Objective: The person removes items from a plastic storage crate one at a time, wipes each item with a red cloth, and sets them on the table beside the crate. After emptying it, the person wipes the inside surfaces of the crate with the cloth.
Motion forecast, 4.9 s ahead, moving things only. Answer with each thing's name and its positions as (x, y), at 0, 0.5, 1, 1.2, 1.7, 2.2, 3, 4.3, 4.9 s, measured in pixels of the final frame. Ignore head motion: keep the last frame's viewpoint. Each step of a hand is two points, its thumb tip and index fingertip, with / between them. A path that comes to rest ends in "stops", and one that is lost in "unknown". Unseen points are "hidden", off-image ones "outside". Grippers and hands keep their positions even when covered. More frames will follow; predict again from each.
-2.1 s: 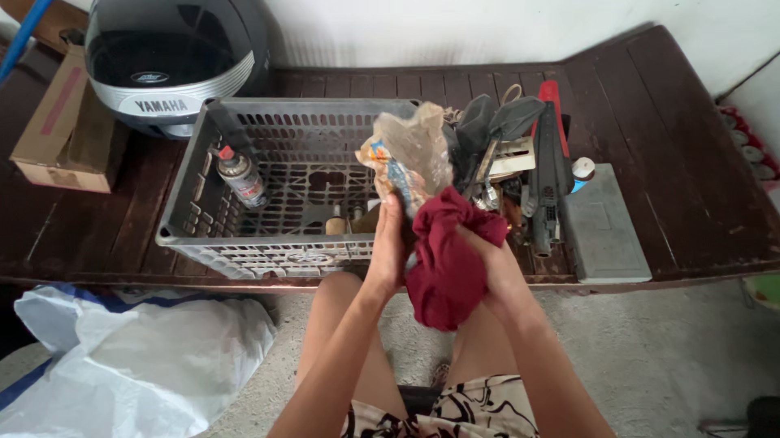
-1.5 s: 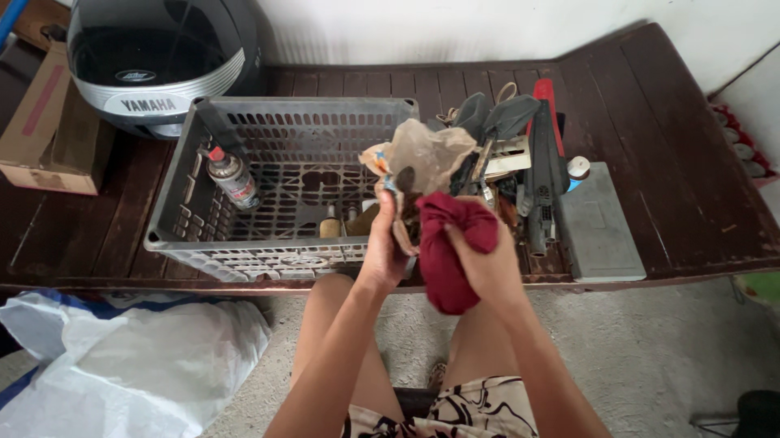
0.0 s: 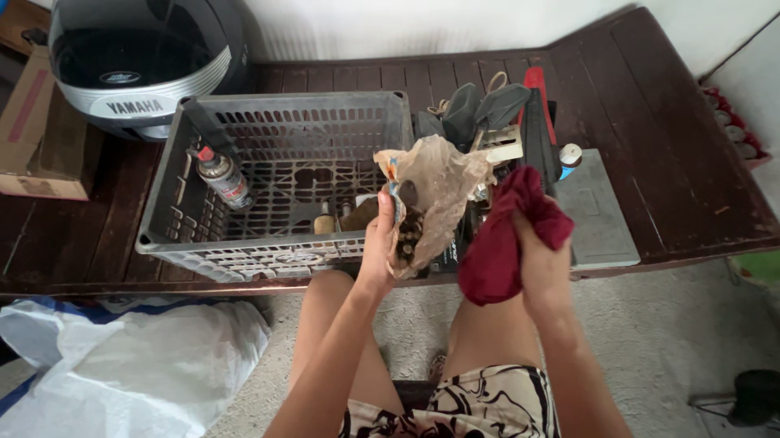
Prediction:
red cloth: (508, 237) (450, 276) (496, 264) (487, 270) (501, 267) (528, 241) (596, 269) (568, 268) (441, 224)
crumpled plastic bag of small parts: (427, 201) (430, 202) (446, 214) (449, 214) (438, 224) (466, 236) (476, 213) (492, 233) (484, 213)
left hand: (381, 195)/(422, 204) (398, 200)/(420, 202) (418, 208)/(436, 209) (427, 216)/(446, 207) (439, 219)/(444, 200) (451, 235)/(475, 203) (454, 213)/(467, 175) (492, 238)/(480, 211) (403, 174)/(407, 166)
right hand: (514, 214)/(514, 195) (445, 265)/(450, 242) (501, 217)/(490, 200) (462, 236)/(474, 191) (480, 237)/(473, 213) (523, 217)/(533, 197) (596, 240)/(603, 228) (575, 244)/(578, 235) (436, 201)/(444, 184)

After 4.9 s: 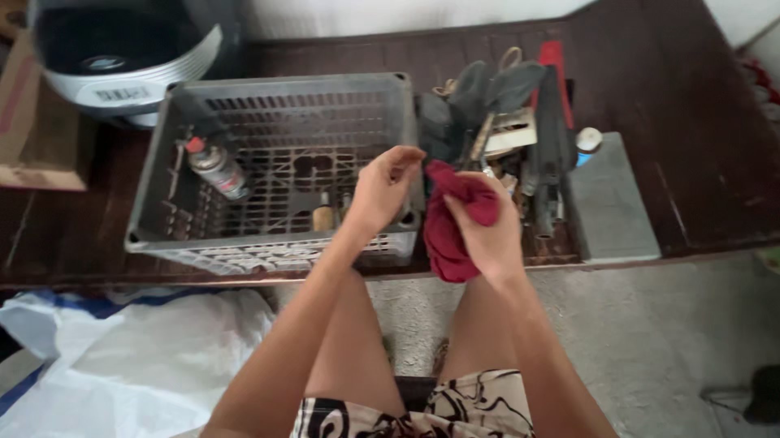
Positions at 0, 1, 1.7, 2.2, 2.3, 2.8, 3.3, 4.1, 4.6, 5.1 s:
red cloth: (453, 223) (416, 233) (555, 245) (444, 214) (411, 217) (404, 228) (403, 227) (413, 233) (484, 217) (456, 255)
brown sandpaper piece: hidden (375, 178) (509, 158) (509, 170) stops
round perforated metal disc: hidden hidden (394, 164) hidden hidden hidden hidden hidden (417, 252) hidden
left hand: (412, 167)/(417, 158) (371, 169)/(361, 159) (508, 168)/(498, 129) (396, 133)/(394, 122) (386, 149)/(387, 139) (389, 190)/(392, 175) (395, 165)/(389, 162) (396, 185)/(427, 183) (402, 220)/(436, 215) (430, 235)/(455, 228)
right hand: (448, 198)/(457, 180) (411, 209)/(417, 202) (578, 220)/(578, 204) (441, 194)/(447, 182) (406, 206)/(409, 191) (396, 216)/(402, 199) (399, 207)/(407, 193) (415, 221)/(420, 197) (490, 182)/(502, 169) (462, 233)/(469, 209)

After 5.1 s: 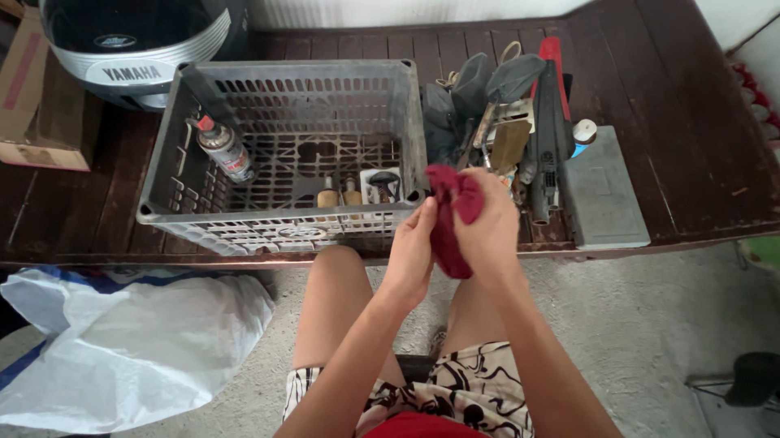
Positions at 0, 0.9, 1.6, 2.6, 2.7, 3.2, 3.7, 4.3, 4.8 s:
red cloth: (452, 219) (452, 238) (552, 227) (367, 192) (360, 192) (362, 190) (373, 189) (402, 232) (423, 235)
metal angle brackets: hidden hidden hidden (330, 211) (330, 211) (313, 191) (291, 166) (385, 148) (417, 162)
left hand: (428, 200)/(452, 195) (432, 211)/(453, 207) (442, 224)/(442, 210) (335, 184)/(333, 189) (330, 200)/(327, 203) (329, 225)/(326, 229) (294, 167)/(288, 165) (364, 177)/(369, 161) (385, 156)/(419, 154)
right hand: (458, 198)/(465, 175) (451, 230)/(460, 205) (563, 207)/(570, 196) (358, 197)/(365, 176) (353, 199)/(360, 179) (355, 200)/(363, 174) (365, 195)/(374, 171) (387, 216)/(386, 187) (414, 233)/(401, 202)

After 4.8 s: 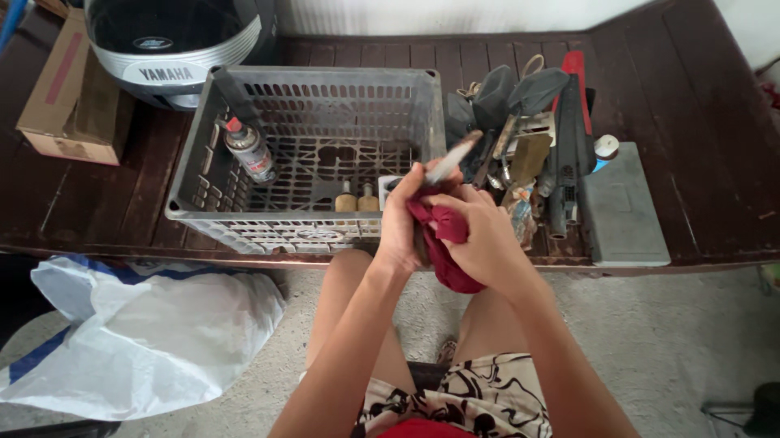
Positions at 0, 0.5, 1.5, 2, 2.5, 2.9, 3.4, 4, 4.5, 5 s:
red cloth: (445, 237) (445, 224) (525, 181) (442, 239) (449, 226) (505, 197) (450, 211) (530, 218) (557, 228) (534, 215)
metal angle brackets: (444, 167) (444, 160) (435, 208) (448, 195) (423, 198) (401, 201) (397, 203) (434, 157) (476, 145) (468, 155)
left hand: (412, 160)/(445, 160) (412, 157)/(444, 155) (425, 201)/(437, 191) (435, 237)/(434, 202) (439, 244)/(439, 217) (417, 205)/(423, 207) (381, 183)/(406, 187) (425, 142)/(433, 151) (479, 161)/(474, 157) (477, 169)/(457, 156)
right hand: (436, 235)/(425, 205) (441, 226)/(434, 193) (530, 164)/(549, 144) (442, 245)/(433, 221) (457, 256)/(435, 221) (501, 174)/(517, 150) (456, 237)/(440, 205) (524, 201)/(540, 182) (564, 206)/(576, 196) (537, 196)/(549, 184)

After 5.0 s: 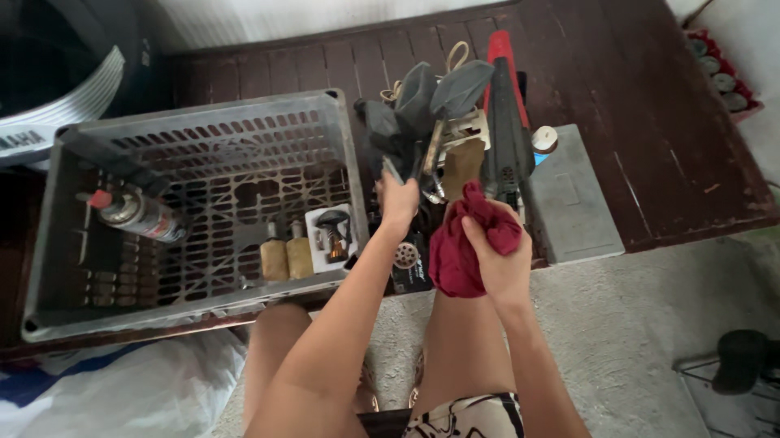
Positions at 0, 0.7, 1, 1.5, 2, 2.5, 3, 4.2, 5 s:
red cloth: (467, 243) (326, 237) (296, 245) (300, 243) (301, 240) (317, 239) (403, 237) (385, 311) (396, 316)
tan cylindrical tool with metal tip: (273, 258) (273, 258) (273, 258) (267, 268) (267, 260) (131, 268) (234, 398) outside (239, 377)
left hand: (410, 179)/(388, 166) (296, 199)/(297, 193) (282, 224)/(280, 223) (299, 258)/(286, 260) (296, 242)/(292, 240) (205, 192)/(241, 186) (357, 297)/(333, 259) (371, 339)/(372, 308) (264, 253)/(309, 240)
right hand: (466, 222)/(478, 204) (316, 233)/(319, 207) (289, 255)/(291, 236) (286, 248)/(297, 236) (285, 243)/(298, 231) (300, 232)/(312, 217) (432, 210)/(402, 190) (376, 326)/(374, 277) (377, 307)/(391, 266)

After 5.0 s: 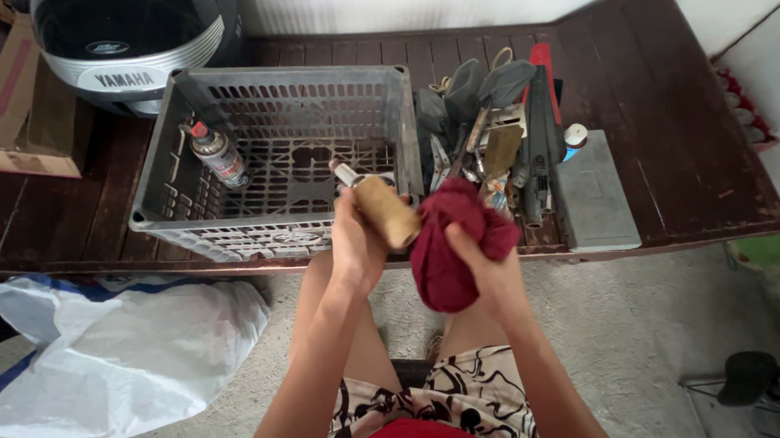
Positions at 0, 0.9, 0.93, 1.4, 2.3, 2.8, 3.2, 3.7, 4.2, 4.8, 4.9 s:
red cloth: (455, 243) (414, 250) (414, 253) (428, 255) (475, 246) (418, 221) (423, 244) (459, 211) (498, 224) (494, 207) (493, 209)
tan cylindrical tool with metal tip: (383, 209) (375, 190) (373, 192) (369, 211) (370, 217) (395, 227) (398, 211) (433, 198) (436, 148) (412, 208) (414, 212)
left hand: (348, 185)/(382, 182) (360, 174)/(381, 178) (355, 175)/(378, 180) (333, 180)/(370, 186) (336, 186)/(363, 187) (375, 198)/(407, 204) (381, 203)/(411, 218) (418, 161)/(436, 182) (445, 134)/(426, 128) (417, 193)/(411, 169) (420, 192)/(406, 163)
right hand: (445, 228)/(452, 207) (407, 275)/(403, 238) (411, 277)/(407, 239) (414, 265)/(416, 236) (480, 224)/(474, 202) (404, 199)/(413, 176) (409, 222)/(417, 199) (445, 201)/(452, 181) (504, 199)/(503, 187) (506, 182)/(506, 172) (504, 182)/(503, 172)

